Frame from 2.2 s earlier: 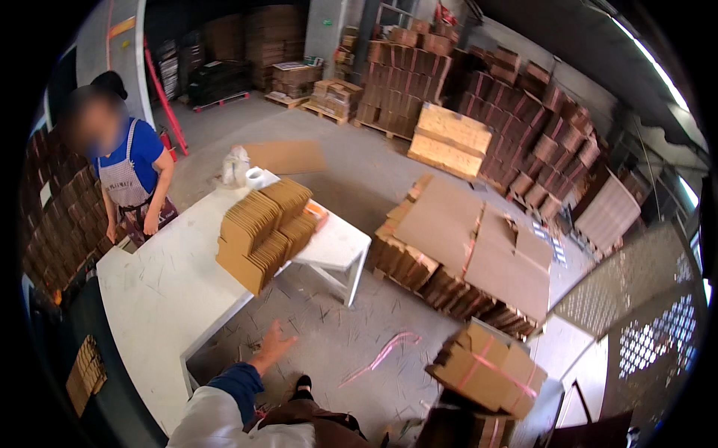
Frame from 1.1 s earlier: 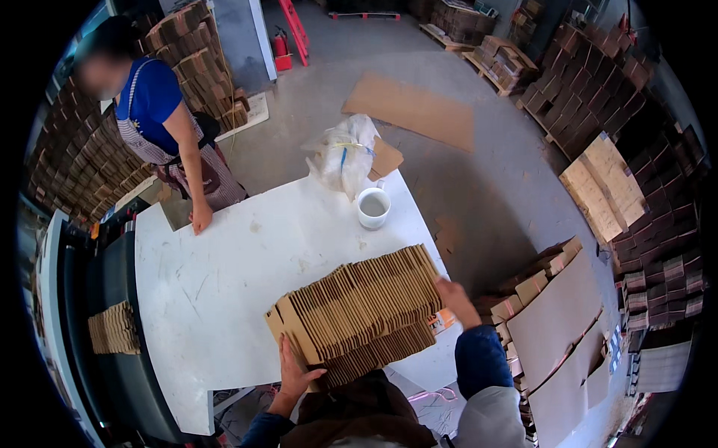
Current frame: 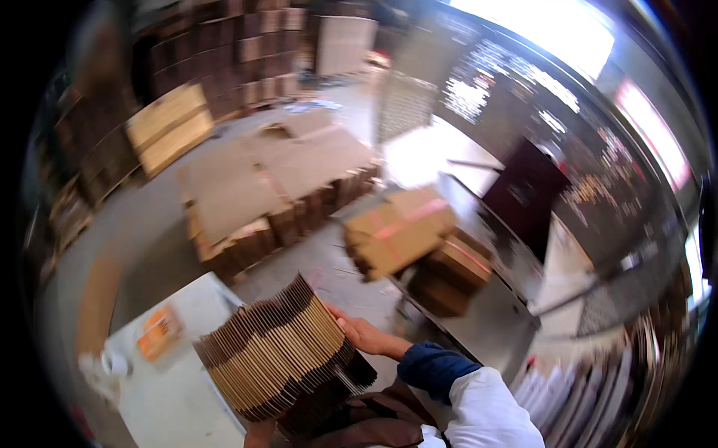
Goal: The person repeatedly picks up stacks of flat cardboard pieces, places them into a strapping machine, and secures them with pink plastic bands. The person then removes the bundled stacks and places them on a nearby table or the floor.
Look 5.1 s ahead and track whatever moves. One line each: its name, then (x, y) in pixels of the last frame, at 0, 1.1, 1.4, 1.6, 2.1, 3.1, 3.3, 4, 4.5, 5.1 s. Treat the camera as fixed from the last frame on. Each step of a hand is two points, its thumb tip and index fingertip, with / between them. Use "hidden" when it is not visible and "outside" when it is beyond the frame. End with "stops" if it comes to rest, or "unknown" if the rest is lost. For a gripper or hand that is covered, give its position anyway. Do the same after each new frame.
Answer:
stack of flat brown cardboard pieces: (283, 356) (490, 335) (490, 338) (501, 331) (496, 324) (508, 322) (501, 324) (498, 329) (504, 342) (496, 342)
left hand: (289, 400)/(270, 385) (494, 311)/(476, 321) (491, 313)/(473, 313) (504, 308)/(487, 297) (523, 325)/(523, 292) (522, 342)/(524, 328) (519, 344)/(519, 332) (513, 352)/(513, 339) (518, 345)/(519, 326) (506, 342)/(504, 322)
right hand: (341, 325)/(329, 308) (518, 336)/(505, 351) (523, 331)/(508, 347) (526, 328)/(511, 343) (504, 344)/(492, 344) (534, 255)/(530, 255) (527, 260)/(519, 262) (536, 268)/(528, 265) (516, 335)/(507, 336) (508, 337)/(498, 341)

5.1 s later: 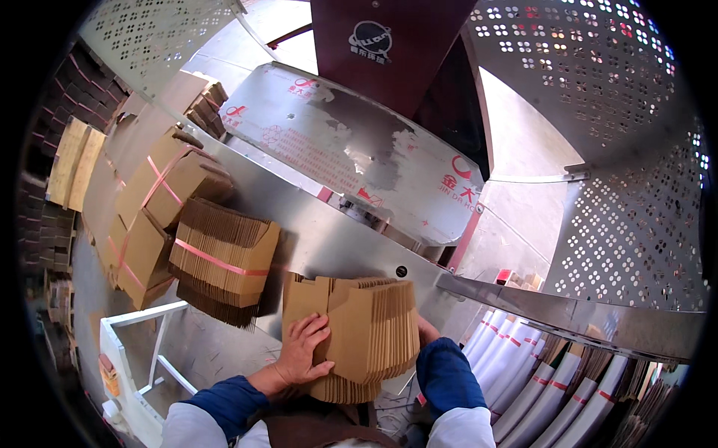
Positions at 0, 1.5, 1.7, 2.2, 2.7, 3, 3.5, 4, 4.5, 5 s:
stack of flat brown cardboard pieces: (350, 336) (360, 310) (365, 313) (360, 343) (357, 346) (377, 305) (404, 287) (403, 288) (395, 285) (398, 280)
left hand: (332, 363)/(327, 329) (316, 340)/(313, 274) (316, 338)/(318, 269) (339, 313)/(337, 302) (336, 325)/(337, 300) (334, 330)/(332, 274) (359, 315)/(356, 262) (361, 313)/(352, 269) (355, 311)/(345, 275) (359, 305)/(351, 269)
right hand: (395, 308)/(383, 309) (383, 360)/(415, 314) (395, 368)/(423, 320) (399, 326)/(399, 310) (397, 330)/(401, 313) (407, 340)/(443, 293) (442, 323)/(465, 295) (431, 337)/(453, 327) (398, 340)/(418, 333) (398, 331)/(415, 330)

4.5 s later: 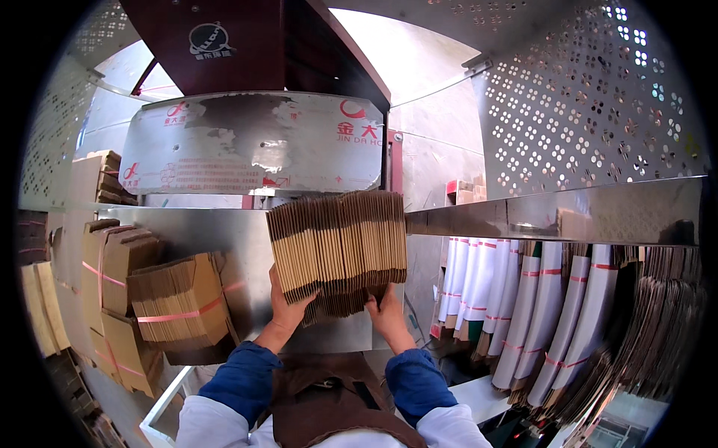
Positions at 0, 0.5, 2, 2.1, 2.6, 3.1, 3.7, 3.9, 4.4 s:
stack of flat brown cardboard pieces: (339, 252) (340, 246) (351, 200) (349, 201) (352, 199) (354, 197) (351, 198) (344, 220) (335, 260)
left hand: (315, 294)/(289, 266) (315, 287)/(291, 258) (320, 241)/(296, 205) (319, 241)/(296, 204) (320, 238)/(297, 200) (323, 238)/(301, 199) (319, 237)/(296, 198) (312, 262)/(284, 226) (310, 309)/(273, 251)
right hand: (368, 300)/(384, 285) (365, 292)/(381, 282) (364, 264)/(380, 250) (364, 265)/(379, 251) (364, 262)/(379, 249) (365, 263)/(382, 251) (363, 263)/(381, 250) (363, 279)/(377, 264) (391, 247)/(382, 240)

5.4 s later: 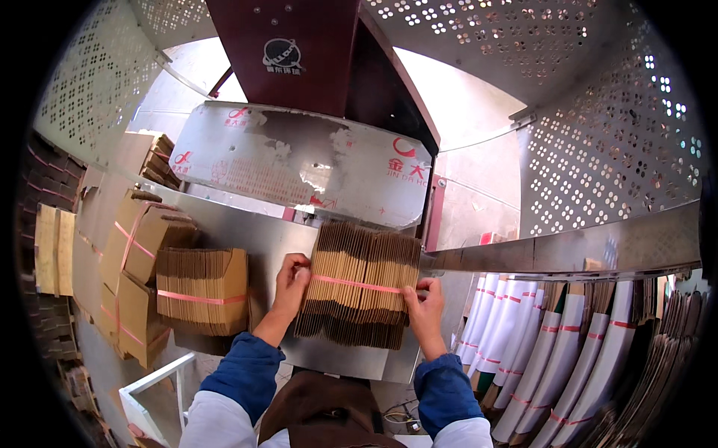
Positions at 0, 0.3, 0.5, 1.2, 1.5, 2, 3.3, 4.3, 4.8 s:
stack of flat brown cardboard pieces: (360, 284) (362, 285) (349, 279) (369, 292) (369, 292) (369, 292) (369, 292) (370, 224) (377, 219)
cardboard bundle with pink band: (202, 295) (202, 295) (202, 295) (202, 295) (206, 295) (228, 296) (280, 317) (273, 250) (282, 236)
left hand: (304, 268)/(304, 263) (308, 268)/(315, 254) (356, 308)/(347, 258) (307, 308)/(298, 273) (166, 306)/(155, 284) (172, 257)/(176, 242) (231, 324)/(227, 306) (224, 252)/(230, 245) (234, 231)/(239, 222)
right hand: (408, 287)/(419, 281) (421, 283)/(405, 277) (414, 309)/(391, 301) (421, 324)/(456, 309) (323, 372)/(336, 345) (256, 355)/(262, 335) (348, 334)/(337, 333) (408, 277)/(418, 267) (413, 279)/(433, 272)

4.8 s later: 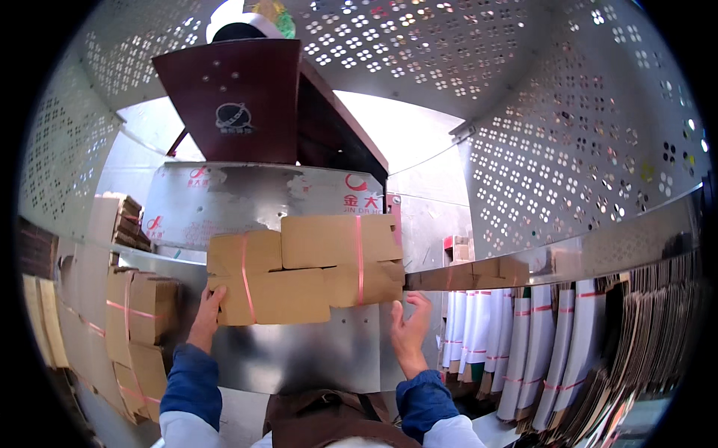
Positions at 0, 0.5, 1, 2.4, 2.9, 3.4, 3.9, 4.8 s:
stack of flat brown cardboard pieces: (346, 255) (347, 246) (352, 246) (356, 243) (350, 244) (352, 254) (338, 265) (343, 284)
cardboard bundle with pink band: (263, 282) (266, 271) (272, 267) (276, 268) (266, 265) (267, 277) (250, 299) (356, 361)
left hand: (222, 288)/(223, 278) (228, 268)/(230, 263) (225, 262)/(235, 260) (228, 258)/(236, 260) (219, 236)/(223, 245) (315, 205)/(316, 221) (296, 218)/(304, 232) (325, 309)/(315, 293)
right hand: (387, 302)/(403, 292) (344, 277)/(339, 253) (334, 305)/(326, 281) (333, 304)/(326, 276) (330, 304)/(324, 276) (320, 311)/(326, 281) (321, 314)/(319, 306) (397, 338)/(397, 323)

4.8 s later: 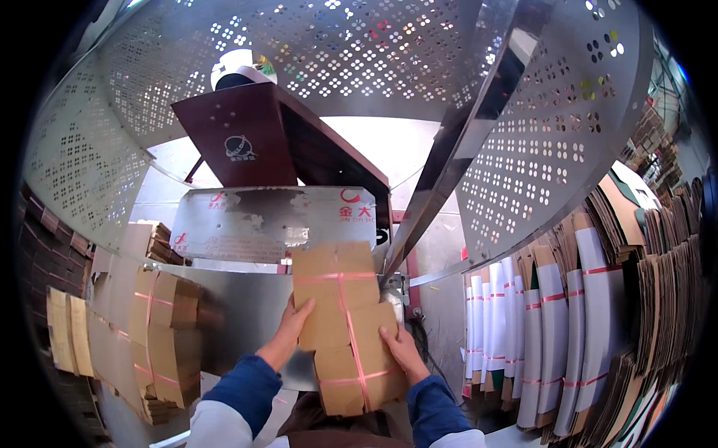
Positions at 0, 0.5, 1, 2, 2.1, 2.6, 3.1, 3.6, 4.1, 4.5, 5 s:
stack of flat brown cardboard pieces: (335, 286) (349, 271) (341, 278) (341, 278) (341, 278) (345, 275) (346, 266) (349, 269) (348, 265) (349, 266) (342, 267)
cardboard bundle with pink band: (357, 365) (372, 351) (376, 346) (376, 346) (376, 346) (371, 363) (372, 355) (379, 355) (379, 352) (379, 356) (364, 360)
double cardboard bundle with crossed pink bands: (166, 334) (166, 334) (206, 332) (275, 312) (280, 311) (277, 314) (276, 310) (285, 312) (288, 309) (282, 311) (275, 314)
left hand: (311, 301)/(306, 291) (277, 306)/(270, 285) (153, 338)/(155, 329) (230, 314)/(229, 305) (233, 308)/(224, 293) (279, 313)/(272, 284) (281, 307)/(273, 279) (286, 310)/(278, 283) (289, 308)/(282, 281) unknown
right hand: (380, 330)/(386, 319) (386, 329)/(406, 308) (199, 367)/(208, 360) (293, 358)/(300, 335) (315, 344)/(319, 319) (336, 311)/(340, 286) (338, 303)/(341, 278) (342, 310)/(345, 283) (342, 307)/(346, 280) (339, 305)/(345, 279) (335, 304)/(341, 278)

